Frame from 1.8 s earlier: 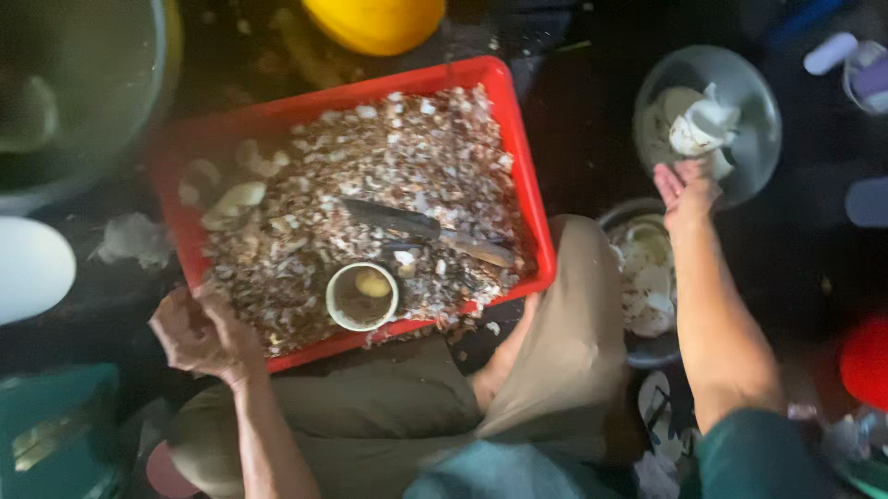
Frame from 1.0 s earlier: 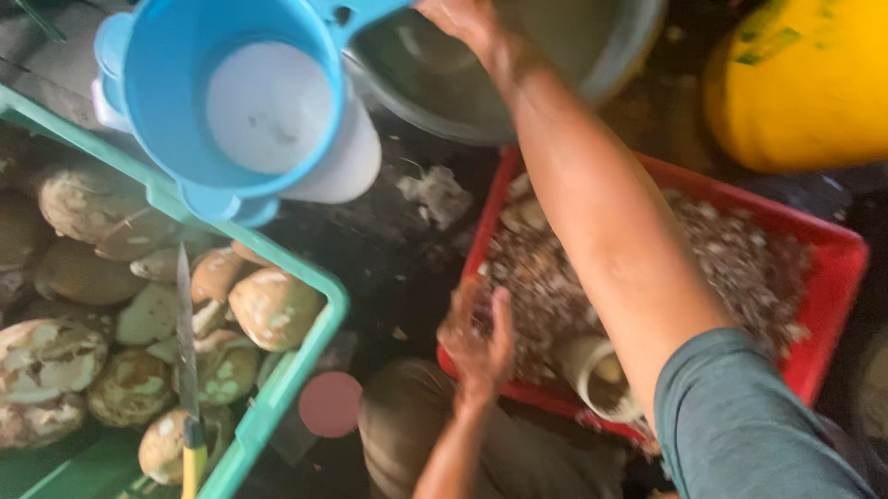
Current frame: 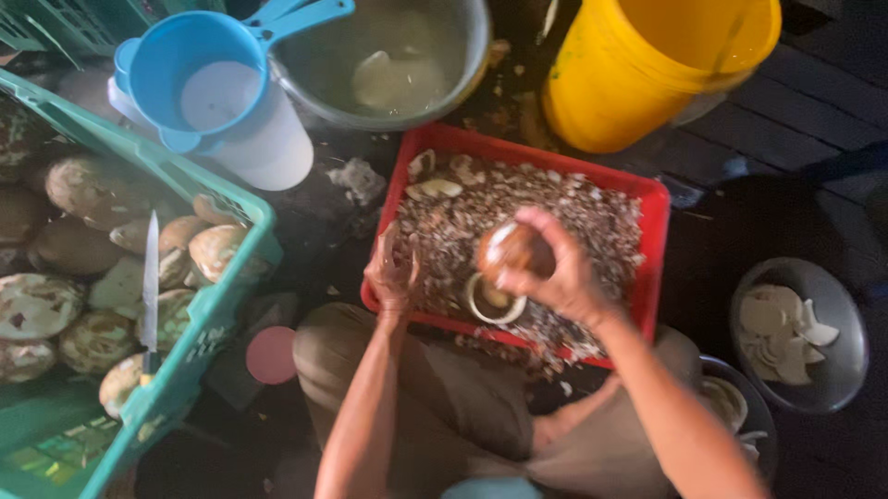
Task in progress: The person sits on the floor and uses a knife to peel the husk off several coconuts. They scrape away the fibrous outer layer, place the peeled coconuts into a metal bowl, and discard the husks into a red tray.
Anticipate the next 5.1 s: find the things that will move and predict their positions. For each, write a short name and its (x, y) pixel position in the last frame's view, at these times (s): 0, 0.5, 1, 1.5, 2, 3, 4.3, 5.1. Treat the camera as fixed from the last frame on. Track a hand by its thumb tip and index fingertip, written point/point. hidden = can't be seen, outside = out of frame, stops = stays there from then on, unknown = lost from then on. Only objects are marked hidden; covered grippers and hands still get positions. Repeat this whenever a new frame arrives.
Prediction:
dark brown coconut: (513, 254) (502, 294) (508, 277) (499, 278) (498, 274) (499, 269) (502, 269) (506, 271)
large wooden-handled knife: (575, 273) (575, 273) (552, 253) (582, 262) (579, 184) (583, 200) (595, 203) (605, 211)
small dark peeler: (596, 288) (596, 288) (596, 288) (596, 288) (596, 288) (596, 288) (596, 288) (581, 262)
left hand: (410, 238)/(395, 226) (423, 272)/(407, 257) (523, 312)/(486, 236) (518, 324)/(459, 235) (503, 310)/(480, 243) (509, 273)/(466, 226) (526, 308)/(476, 239) (525, 313)/(489, 227)
right hand: (504, 278)/(518, 213) (507, 326)/(524, 258) (566, 281)/(581, 264) (581, 257)/(595, 244) (580, 210)/(597, 187) (569, 294)/(568, 271) (604, 236)/(618, 219) (578, 277)/(574, 262)

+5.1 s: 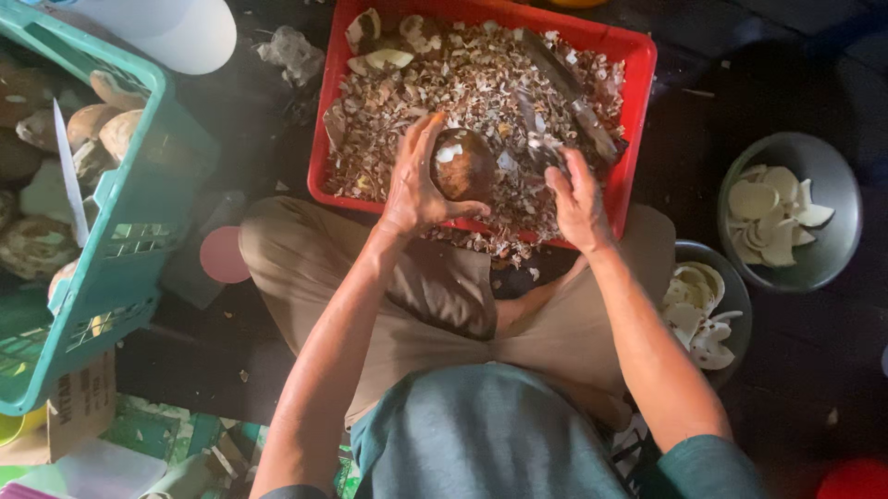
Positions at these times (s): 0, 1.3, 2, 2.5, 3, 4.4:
dark brown coconut: (462, 164) (456, 168) (461, 168) (461, 166) (469, 155) (273, 172)
small dark peeler: (544, 146) (435, 163) (482, 131) (442, 143) (481, 137) (551, 180)
left hand: (486, 211)/(438, 112) (483, 195)/(437, 128) (497, 195)/(438, 120) (485, 180)/(452, 120) (495, 185)/(448, 126) (33, 157)/(2, 140)
right hand: (546, 170)/(543, 155) (461, 151)/(455, 145) (493, 140)/(489, 142) (479, 157)/(474, 147) (485, 146)/(482, 146) (562, 174)/(555, 182)

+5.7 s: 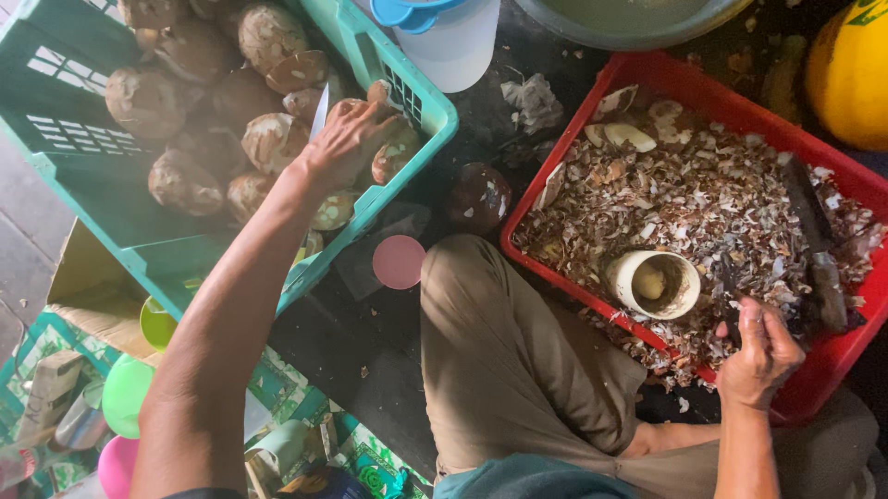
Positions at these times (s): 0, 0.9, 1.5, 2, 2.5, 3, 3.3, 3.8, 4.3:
small dark peeler: (731, 294) (707, 297) (710, 305) (711, 300) (705, 285) (701, 296) (705, 300) (695, 289) (692, 282)
tan patchy coconut: (391, 150) outside outside stops
pale patchy coconut: hidden (277, 249) (277, 249) (277, 249) (277, 249) (272, 257) (280, 235) (274, 243) (230, 190)
left hand: (379, 158)/(405, 118) outside (325, 98)/(291, 48) (317, 206)/(286, 161) (281, 283)/(242, 226) (278, 280)/(286, 230) (277, 273)/(288, 247) (257, 264)/(284, 214) (265, 210)/(210, 150)
right hand: (752, 306)/(737, 304) (722, 314)/(711, 308) (724, 308)/(715, 303) (730, 301)/(716, 300) (724, 301)/(712, 296) (717, 300)/(706, 298) (716, 306)/(706, 299) stops

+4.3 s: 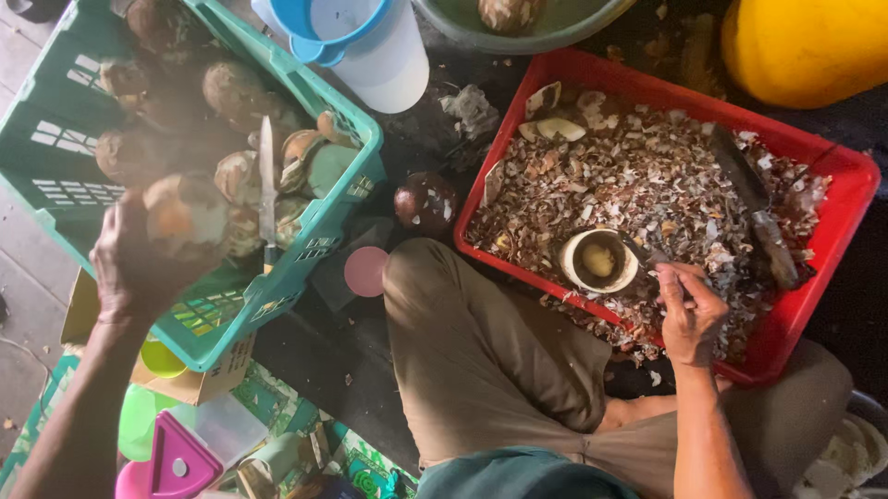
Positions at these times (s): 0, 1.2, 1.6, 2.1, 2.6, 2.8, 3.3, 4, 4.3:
small dark peeler: (647, 256) (644, 254) (651, 247) (658, 258) (656, 252) (649, 242) (654, 250) (691, 267) (679, 258)
yellow-handled knife: (268, 208) (231, 198) (206, 202) (217, 245) stops
pale patchy coconut: (185, 222) outside stops
mottled tan coconut: (287, 220) (287, 220) (287, 220) (287, 229) (266, 185) (342, 99) (432, 7) outside outside
brown coconut with hole: hidden hidden hidden hidden hidden hidden (147, 40) (176, 48) (161, 56)
left hand: (227, 237)/(169, 189) (279, 215)/(274, 202) (285, 236)/(272, 218) (294, 246)/(302, 205) (286, 194)/(244, 159) (369, 145)/(298, 80) outside (177, 56)/(156, 13) (168, 62)/(115, 21)
right hand: (666, 274)/(660, 269) (664, 261)/(657, 261) (675, 261)/(667, 261) (678, 262)/(669, 262) (675, 262)/(668, 262) (672, 261)/(666, 258) (672, 261)/(666, 259) (688, 246)/(689, 249) (676, 255)/(679, 249)

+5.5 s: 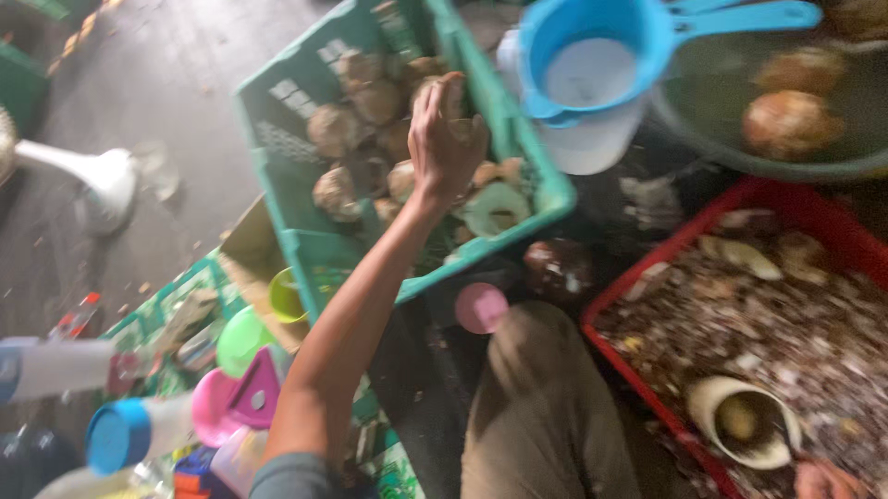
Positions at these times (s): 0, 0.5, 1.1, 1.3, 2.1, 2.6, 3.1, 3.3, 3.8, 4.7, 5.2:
small dark peeler: (792, 448) (800, 467) (791, 459) (783, 448) (772, 440) (772, 443) (791, 461) (800, 485) (822, 494) (767, 454) (812, 484)
light brown oval coconut: (441, 100) (437, 108) (441, 77) (456, 101) (588, 146) (810, 99) (771, 119) stops
smooth brown coconut: (408, 135) (408, 135) (408, 135) (408, 135) (408, 135) (408, 135) (408, 135) (413, 124) (422, 104) (654, 115) outside
left hand: (485, 119)/(467, 71) (452, 123)/(439, 66) (462, 111)/(421, 34) (474, 147)/(445, 59) (644, 201)/(650, 132) (805, 189)/(866, 116) (427, 108)/(416, 74) (445, 107)/(428, 64) (428, 70)/(427, 61) (854, 193)/outside (429, 111)/(431, 91)
right hand: (795, 434)/(792, 435) (822, 467)/(816, 466) (813, 479)/(803, 471) (804, 474)/(796, 467) (796, 471)/(791, 456) (798, 472)/(791, 459) (815, 485)/(801, 479) (829, 479)/(818, 478) (835, 489)/(826, 486) (791, 481)/(787, 472) (841, 477)/(836, 473)

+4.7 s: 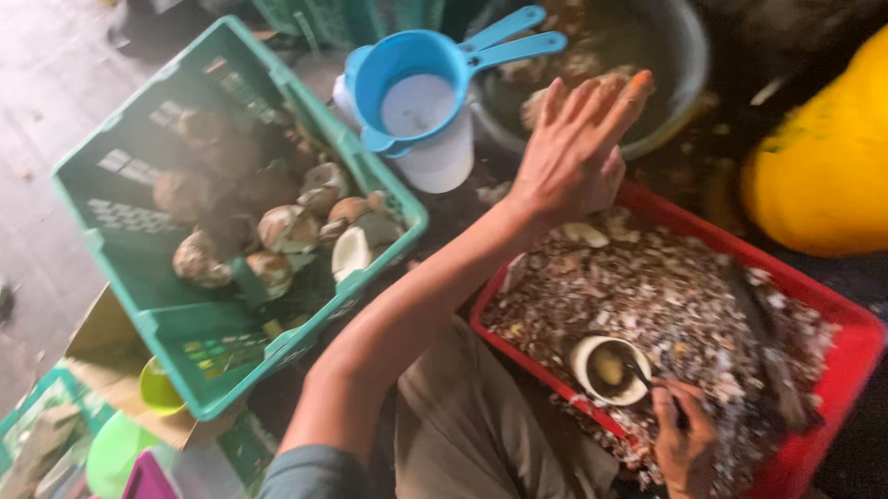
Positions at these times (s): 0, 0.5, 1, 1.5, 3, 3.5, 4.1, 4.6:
small dark peeler: (641, 376) (685, 386) (698, 385) (674, 369) (647, 360) (651, 361) (653, 359) (692, 361)
smooth brown coconut: (468, 123) (631, 93) (631, 93) (631, 93) (631, 93) (631, 93) (631, 93) hidden
fibrous orange-brown coconut: (211, 157) (211, 157) (245, 148) (373, 60) (664, 69) (659, 84) (726, 121) (639, 328)
left hand: (595, 154)/(613, 81) (274, 166)/(270, 148) (236, 133)/(231, 110) (392, 86)/(365, 4) (623, 108)/(610, 70) (629, 115)/(675, 46) (737, 161)/(726, 81) (641, 367)/(638, 295)
right hand: (661, 391)/(659, 384) (700, 371)/(698, 369) (718, 397)/(711, 392) (694, 382)/(689, 375) (672, 377)/(671, 368) (673, 371)/(672, 365) (664, 380)/(675, 366) (703, 389)/(695, 383)

